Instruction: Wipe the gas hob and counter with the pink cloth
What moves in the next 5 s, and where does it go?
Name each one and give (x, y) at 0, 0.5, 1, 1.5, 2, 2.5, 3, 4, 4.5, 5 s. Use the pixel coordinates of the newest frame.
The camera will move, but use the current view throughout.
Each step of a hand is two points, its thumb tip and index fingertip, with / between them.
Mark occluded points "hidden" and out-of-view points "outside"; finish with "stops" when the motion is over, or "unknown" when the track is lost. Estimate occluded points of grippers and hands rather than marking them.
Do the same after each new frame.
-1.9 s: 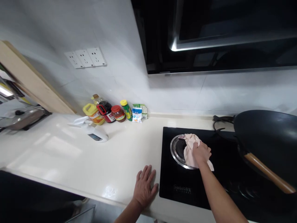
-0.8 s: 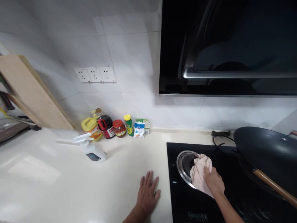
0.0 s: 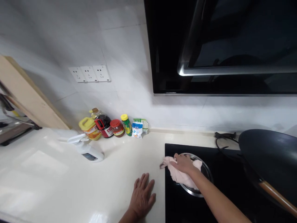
pink cloth: (181, 173) (182, 177) (191, 167) (203, 178) (197, 189) (178, 180) (177, 185) (200, 170) (183, 161) (177, 168)
right hand: (171, 162)/(174, 161) (175, 168)/(174, 165) (186, 150)/(189, 152) (203, 163)/(206, 169) (193, 188)/(196, 181) (172, 167)/(171, 162) (172, 175)/(170, 167) (198, 155)/(197, 155) (168, 163)/(166, 158) (163, 176)/(163, 170)

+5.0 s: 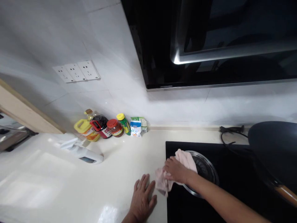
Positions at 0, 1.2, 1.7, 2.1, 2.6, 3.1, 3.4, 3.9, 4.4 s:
pink cloth: (179, 167) (207, 171) (213, 174) (215, 165) (188, 144) (164, 166) (163, 159) (173, 141) (198, 144)
right hand: (164, 177)/(164, 171) (205, 173)/(210, 163) (214, 173)/(218, 165) (210, 164)/(212, 157) (183, 145)/(185, 138) (157, 178)/(157, 168) (159, 163)/(157, 155) (171, 139)/(170, 135) (198, 146)/(198, 142)

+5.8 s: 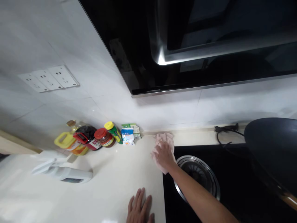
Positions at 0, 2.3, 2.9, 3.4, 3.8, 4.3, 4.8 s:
pink cloth: (163, 151) (211, 166) (220, 190) (212, 161) (224, 184) (225, 169) (236, 187)
left hand: (149, 212)/(150, 197) (146, 206)/(149, 193) stops
right hand: (154, 153)/(156, 148) (208, 165)/(203, 156) (220, 195)/(210, 179) (210, 158)/(207, 149) (224, 184)/(216, 172) (226, 164)/(221, 156) (238, 184)/(236, 174)

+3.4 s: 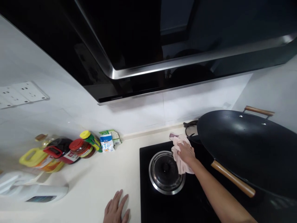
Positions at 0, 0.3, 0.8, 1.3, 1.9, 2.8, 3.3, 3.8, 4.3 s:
pink cloth: (182, 154) (190, 171) (191, 158) (200, 172) (182, 189) (146, 192) (165, 201) (194, 185) (176, 151)
right hand: (180, 151)/(178, 144) (190, 170)/(185, 162) (192, 154)/(189, 148) (200, 168)/(200, 161) (178, 207)/(172, 192) (143, 213)/(139, 195) (163, 216)/(156, 196) (191, 174)/(186, 163) (171, 148)/(170, 141)

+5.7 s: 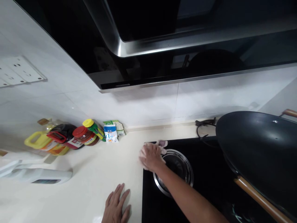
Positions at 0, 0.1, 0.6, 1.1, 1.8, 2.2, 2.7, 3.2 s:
pink cloth: (151, 154) (147, 165) (150, 165) (171, 146) (194, 190) (166, 211) (148, 175) (178, 209)
right hand: (141, 158)/(145, 147) (136, 174)/(139, 159) (143, 166)/(141, 153) (167, 144)/(169, 135) (193, 188)/(190, 174) (160, 212)/(158, 194) (142, 175)/(143, 159) (185, 221)/(172, 195)

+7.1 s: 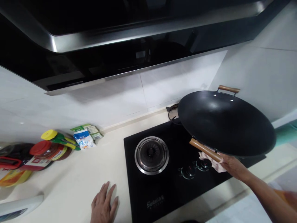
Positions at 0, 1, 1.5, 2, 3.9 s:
pink cloth: (215, 162) (189, 160) (176, 159) (179, 148) (190, 159)

